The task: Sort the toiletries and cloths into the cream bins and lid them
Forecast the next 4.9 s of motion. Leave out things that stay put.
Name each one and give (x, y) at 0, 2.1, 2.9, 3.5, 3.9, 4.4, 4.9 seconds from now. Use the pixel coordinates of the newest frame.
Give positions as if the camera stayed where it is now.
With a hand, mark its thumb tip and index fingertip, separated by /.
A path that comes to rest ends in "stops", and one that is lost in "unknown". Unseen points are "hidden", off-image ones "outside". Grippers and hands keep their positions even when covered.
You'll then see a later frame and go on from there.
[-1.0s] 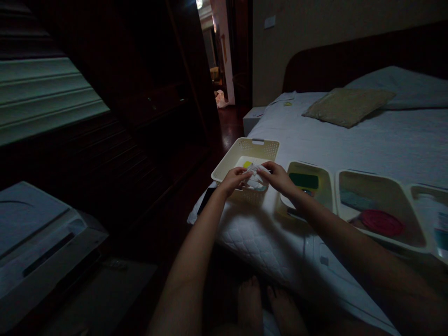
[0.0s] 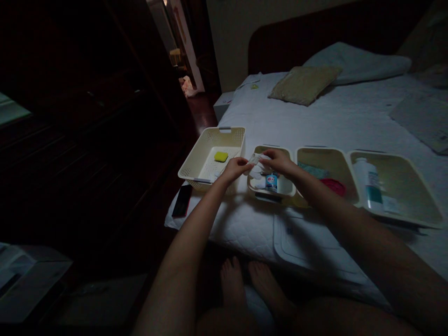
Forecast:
crumpled white cloth: (257, 166) (265, 180) (268, 178) stops
white spray nozzle with tube: (216, 175) (216, 175) (216, 175) (216, 175) (214, 184) (216, 179) (214, 166)
right hand: (259, 160)/(258, 159) (271, 167)/(271, 166) (223, 162)/(221, 158) (216, 168)/(214, 166) (216, 180)/(216, 180) (218, 176)/(219, 175) (218, 165)/(216, 163)

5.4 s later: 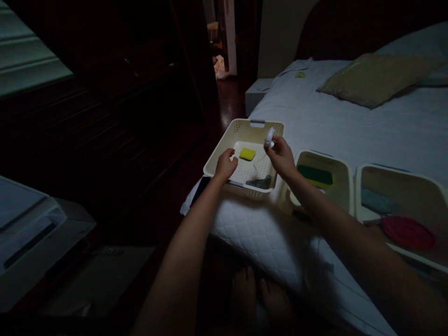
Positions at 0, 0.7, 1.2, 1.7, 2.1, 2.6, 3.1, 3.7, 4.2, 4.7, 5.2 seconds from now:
white spray nozzle with tube: (270, 139) (275, 145) (283, 145) (270, 167) (270, 164) (267, 156) (265, 155) (273, 159) (275, 164) stops
left hand: (235, 158)/(236, 151) (258, 168)/(255, 168) (263, 168)/(261, 168) (258, 190)/(255, 190) (254, 187)/(252, 187) (257, 183)/(253, 184) (256, 180)/(252, 182) (260, 188)/(256, 189) (261, 190)/(257, 190) (259, 193)/(254, 192) (259, 192)/(252, 189)
right hand: (265, 144)/(264, 136) (272, 149)/(272, 148) (283, 149)/(282, 147) (271, 174)/(270, 168) (269, 173)/(268, 168) (273, 170)/(273, 165) (279, 166)/(281, 160) (274, 167)/(278, 161) (272, 169)/(277, 162) stops

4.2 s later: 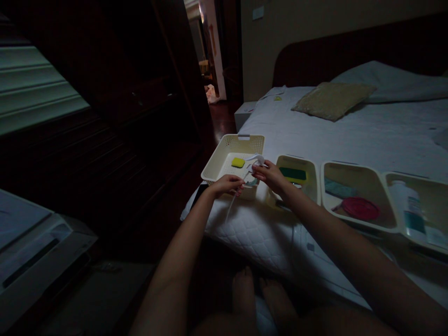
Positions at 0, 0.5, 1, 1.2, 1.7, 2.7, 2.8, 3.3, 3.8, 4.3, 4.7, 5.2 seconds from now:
white spray nozzle with tube: (256, 164) (257, 165) (257, 165) (257, 165) (257, 166) (253, 167) (253, 167) (253, 167) (252, 167) (251, 167) (254, 165) (292, 156)
left hand: (246, 183)/(244, 185) (245, 187)/(243, 187) (246, 187)/(241, 185) (245, 185)/(239, 184) (241, 182)/(236, 183) (243, 185)/(240, 187) (243, 185)/(239, 187) (242, 188)/(239, 184) (239, 181)/(236, 182) (237, 181)/(236, 183) (242, 184)/(240, 185) (250, 182)/(249, 181)
right hand: (253, 167)/(256, 162) (252, 167)/(256, 164) (251, 167)/(255, 164) (251, 167)/(254, 165) (253, 164)/(257, 161) (257, 165)/(261, 163) (257, 165)/(261, 163) (257, 165)/(262, 163) (262, 159)/(262, 162) (256, 165)/(260, 163) (255, 162)/(258, 163) (298, 151)/(299, 154)

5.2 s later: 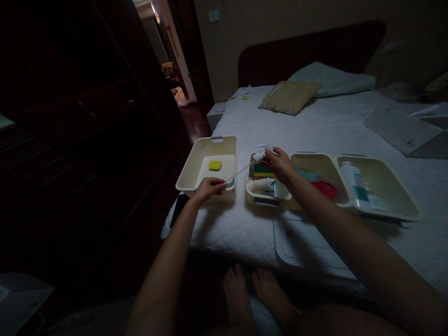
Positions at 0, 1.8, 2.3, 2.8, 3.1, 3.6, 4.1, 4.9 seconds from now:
white spray nozzle with tube: (260, 154) (381, 176) (378, 178) (367, 178) (369, 178) (370, 174) (370, 174) hidden
right hand: (264, 149)/(266, 151) (386, 173)/(385, 172) (373, 177)/(374, 174) (362, 183)/(372, 174) (364, 183)/(369, 177) (377, 173)/(374, 167) (299, 154)/(297, 150) (225, 174)/(223, 170)

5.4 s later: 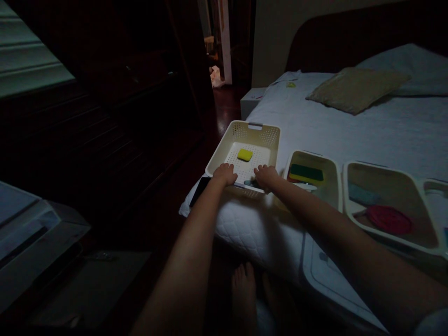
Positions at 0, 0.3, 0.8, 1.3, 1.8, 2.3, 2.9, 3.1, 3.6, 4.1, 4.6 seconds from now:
gray-green cleaning cloth: (252, 184) (252, 184) (252, 185) (247, 173) (249, 158) (252, 162) (248, 158) (250, 156) (254, 151) (257, 154) (259, 160)
left hand: (236, 174)/(233, 169) (236, 176)/(232, 171) (236, 176)/(232, 171) (233, 171)/(231, 168) (229, 147)/(230, 148) (245, 145)/(241, 144) (222, 134)/(220, 134) (217, 133)/(215, 134) (213, 130)/(210, 136) (217, 134)/(212, 140) (242, 138)/(241, 141)
right hand: (260, 181)/(258, 173) (260, 187)/(255, 179) (262, 192)/(258, 188) unknown

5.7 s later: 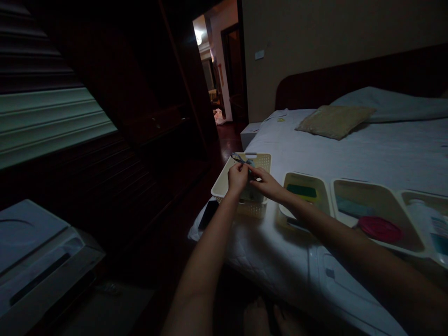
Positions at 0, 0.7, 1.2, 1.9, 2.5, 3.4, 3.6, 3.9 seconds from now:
left hand: (247, 165)/(249, 169) (239, 160)/(243, 161) (241, 158)/(244, 158) (232, 156)/(235, 157) (242, 167)/(239, 152) (237, 153)/(239, 156) (230, 155)/(232, 158) (215, 169)/(217, 174)
right hand: (252, 182)/(242, 167) (253, 166)/(256, 156) (254, 165)/(254, 159) (256, 167)/(257, 166) (261, 165)/(259, 163) (259, 180)/(256, 180) (263, 179)/(261, 180) (267, 179)/(268, 183)

